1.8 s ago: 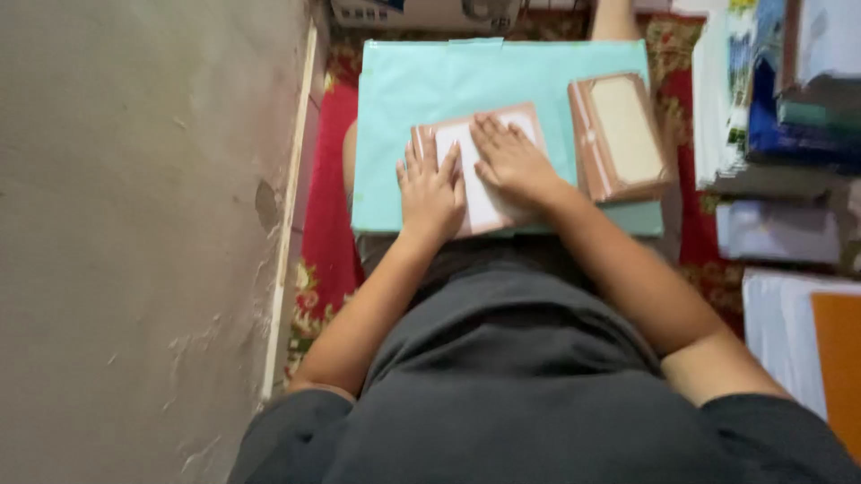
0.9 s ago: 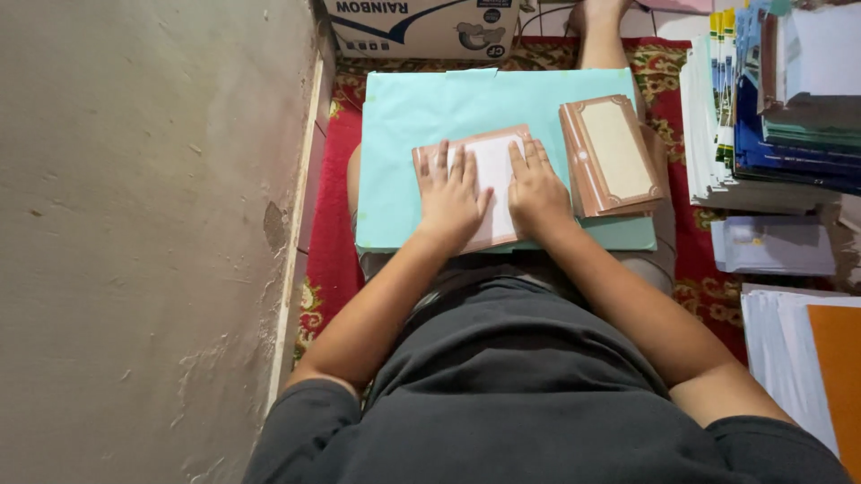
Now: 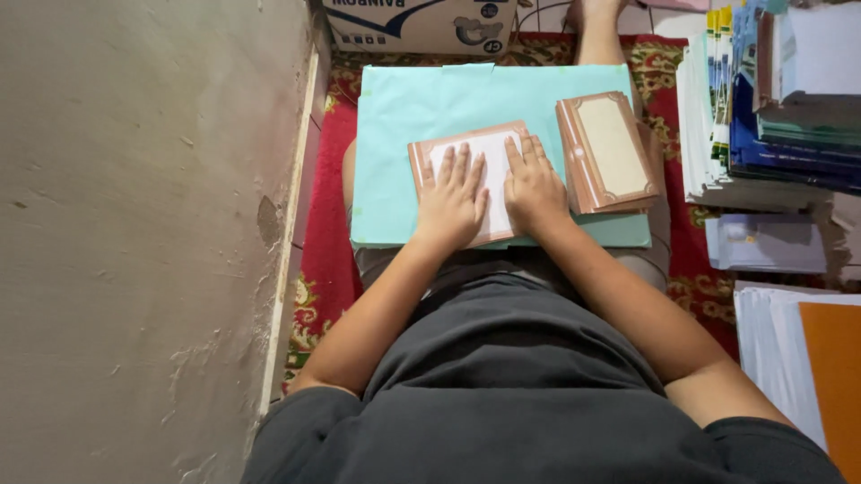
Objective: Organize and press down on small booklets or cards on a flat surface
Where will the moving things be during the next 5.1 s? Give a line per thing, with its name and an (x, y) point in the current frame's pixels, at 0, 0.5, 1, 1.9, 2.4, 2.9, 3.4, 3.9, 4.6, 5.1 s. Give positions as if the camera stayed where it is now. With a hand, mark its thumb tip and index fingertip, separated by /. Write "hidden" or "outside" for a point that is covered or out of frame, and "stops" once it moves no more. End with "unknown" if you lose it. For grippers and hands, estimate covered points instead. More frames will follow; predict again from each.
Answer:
left hand: (486, 192)/(482, 157) (467, 188)/(457, 153) (467, 189)/(459, 154) (464, 188)/(451, 156) (494, 181)/(490, 149) (498, 226)/(496, 189) (498, 189)/(491, 152) (495, 177)/(487, 141) (498, 194)/(486, 151) (484, 207)/(479, 170)
right hand: (513, 173)/(509, 141) (476, 185)/(481, 147) (472, 184)/(469, 147) (476, 162)/(487, 125) (507, 178)/(519, 141) stops

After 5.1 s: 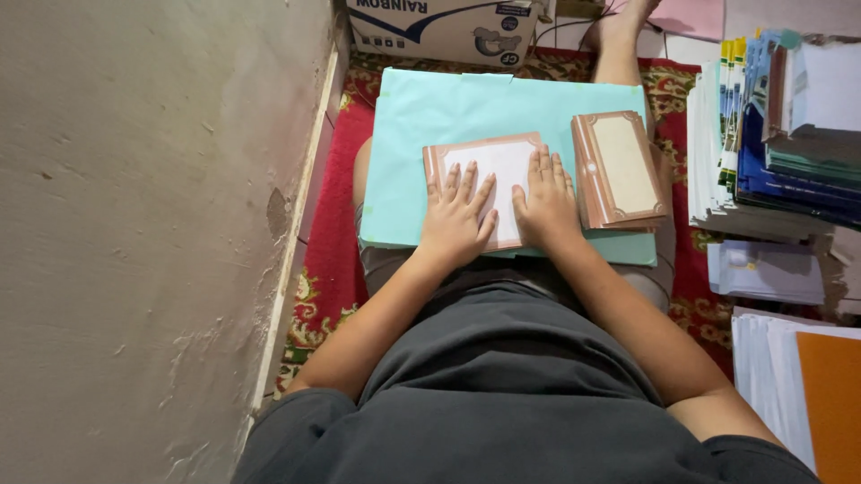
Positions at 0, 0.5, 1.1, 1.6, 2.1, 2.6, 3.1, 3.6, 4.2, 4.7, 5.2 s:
brown-bordered folded card: (620, 167) (620, 167) (619, 166) (572, 158) (520, 161) (495, 188) (494, 189) stops
left hand: (496, 214)/(494, 177) (496, 216)/(493, 179) (494, 219)/(489, 181) (474, 218)/(466, 167) (441, 209)/(442, 164) (444, 206)/(435, 153) (456, 200)/(463, 182) (456, 208)/(470, 178) (481, 202)/(467, 172) (475, 197)/(463, 166) (474, 198)/(460, 166)
right hand: (516, 191)/(534, 156) (592, 180)/(626, 162) (627, 190)/(638, 179) (642, 172)/(623, 169) (582, 174)/(580, 153) (556, 203)/(561, 168) (548, 209)/(554, 168) (490, 220)/(485, 186) (486, 187)/(485, 152) (480, 186)/(479, 151) (482, 195)/(483, 158)

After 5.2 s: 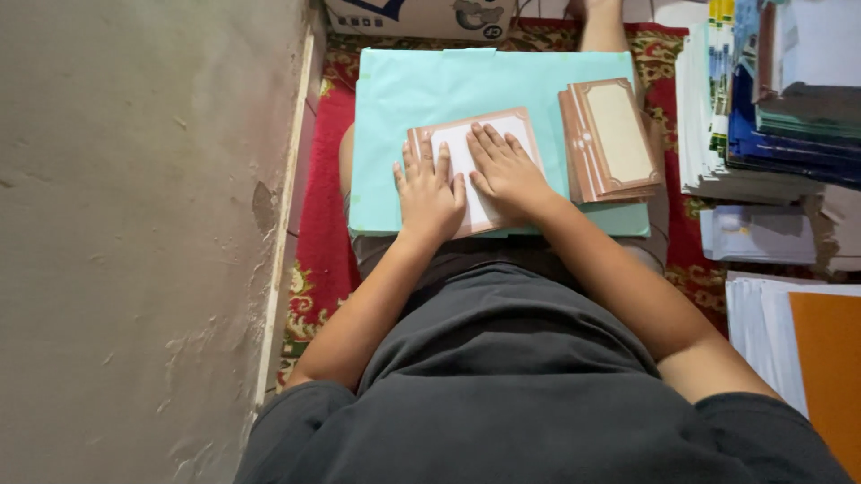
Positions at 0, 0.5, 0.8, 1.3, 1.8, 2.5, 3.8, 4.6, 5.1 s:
left hand: (461, 179)/(445, 147) (465, 180)/(455, 146) (480, 153)/(482, 127) (466, 153)/(460, 122) (466, 149)/(459, 119) (467, 151)/(462, 121) (465, 156)/(459, 119) (468, 152)/(459, 122) (460, 157)/(455, 123)
right hand: (470, 175)/(468, 137) (484, 187)/(480, 151) (483, 189)/(480, 151) (470, 155)/(469, 119) (482, 181)/(481, 141) (481, 176)/(475, 140) (472, 167)/(475, 128) (479, 168)/(468, 134) (479, 180)/(466, 145)

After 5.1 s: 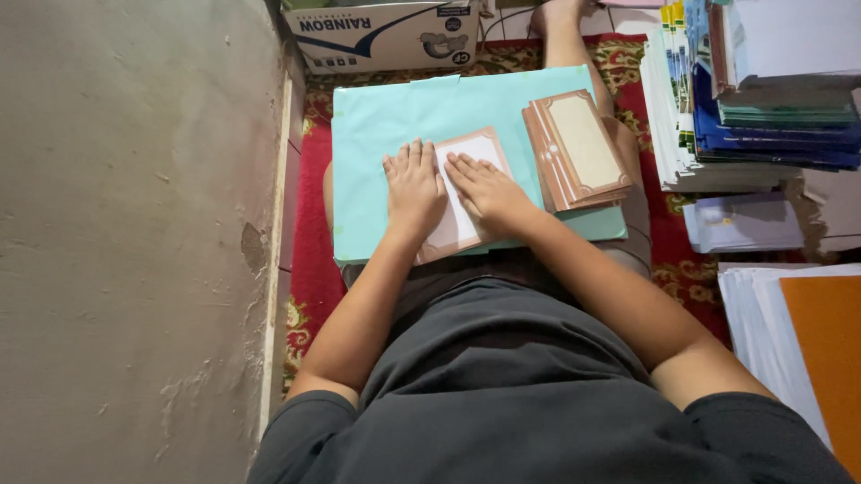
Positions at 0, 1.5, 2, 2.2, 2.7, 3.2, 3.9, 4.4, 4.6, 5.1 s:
left hand: (438, 178)/(430, 146) (468, 204)/(459, 169) (461, 167)/(453, 137) (465, 200)/(459, 167) (466, 168)/(459, 138) (460, 206)/(455, 170) (463, 223)/(457, 184) (471, 202)/(449, 166) (478, 227)/(458, 186) (470, 192)/(457, 158)
right hand: (459, 198)/(443, 165) (473, 182)/(468, 148) (472, 183)/(468, 148) (472, 183)/(468, 148) (474, 183)/(470, 148) stops

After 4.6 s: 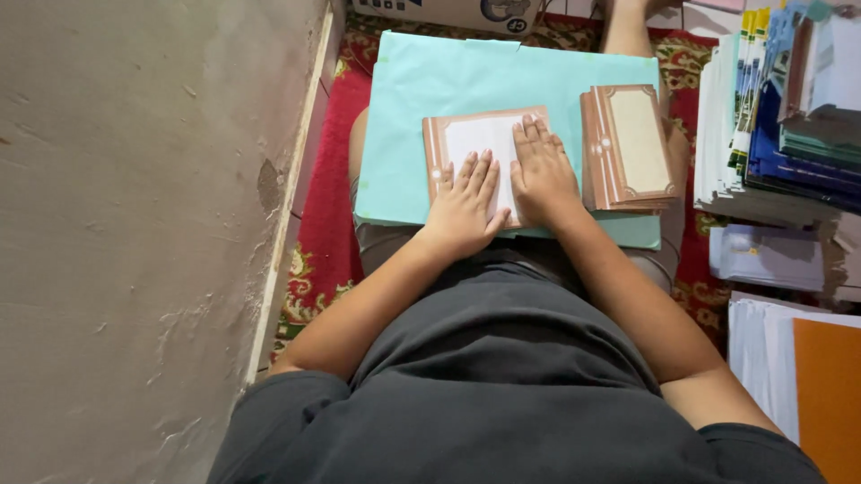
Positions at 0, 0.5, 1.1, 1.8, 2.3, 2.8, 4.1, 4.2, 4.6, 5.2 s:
brown-bordered folded card: (634, 142) (634, 142) (634, 142) (634, 142) (634, 142) (634, 142) (578, 148) (583, 103) (508, 152) (498, 163)
left hand: (509, 213)/(496, 165) (507, 174)/(500, 135) (512, 172)/(504, 131) (509, 164)/(503, 127) (510, 167)/(505, 127) (487, 179)/(486, 138) (439, 154)/(435, 126) (437, 154)/(435, 129) (406, 148)/(401, 123) (474, 171)/(461, 136)
right hand: (513, 165)/(515, 127) (516, 164)/(515, 130) (517, 165)/(515, 129) (516, 166)/(516, 130) (515, 168)/(516, 132) (493, 188)/(484, 154) (628, 145)/(624, 132) (627, 142)/(632, 131) (558, 168)/(561, 141) (550, 182)/(565, 144)

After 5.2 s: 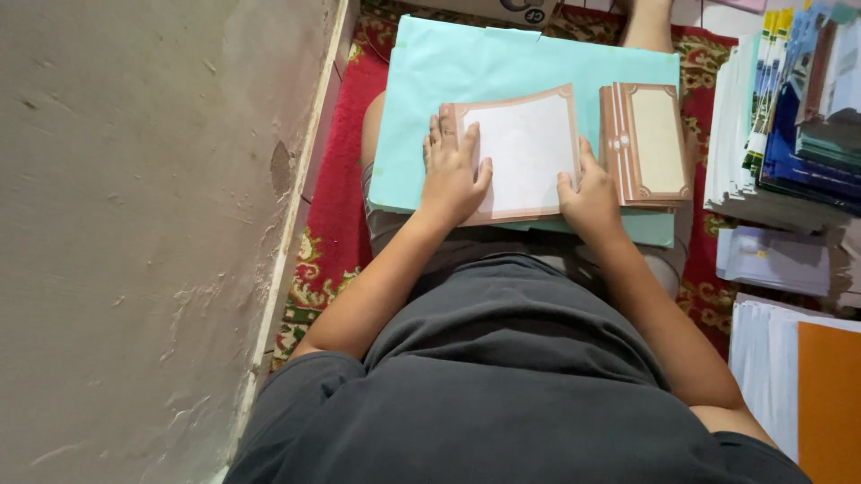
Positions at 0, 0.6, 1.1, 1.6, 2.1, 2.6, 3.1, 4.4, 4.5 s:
left hand: (488, 162)/(477, 126) (493, 165)/(477, 124) (494, 165)/(477, 124) (494, 166)/(477, 125) (494, 165)/(475, 126) (521, 143)/(513, 105) (499, 155)/(498, 117) (512, 172)/(521, 142) (517, 175)/(528, 145)
right hand: (564, 177)/(581, 139) (505, 169)/(494, 132) (496, 175)/(507, 131) (501, 195)/(510, 152) (529, 151)/(539, 117) (534, 153)/(546, 116) (508, 170)/(499, 132) (530, 153)/(549, 113) (531, 152)/(548, 113)

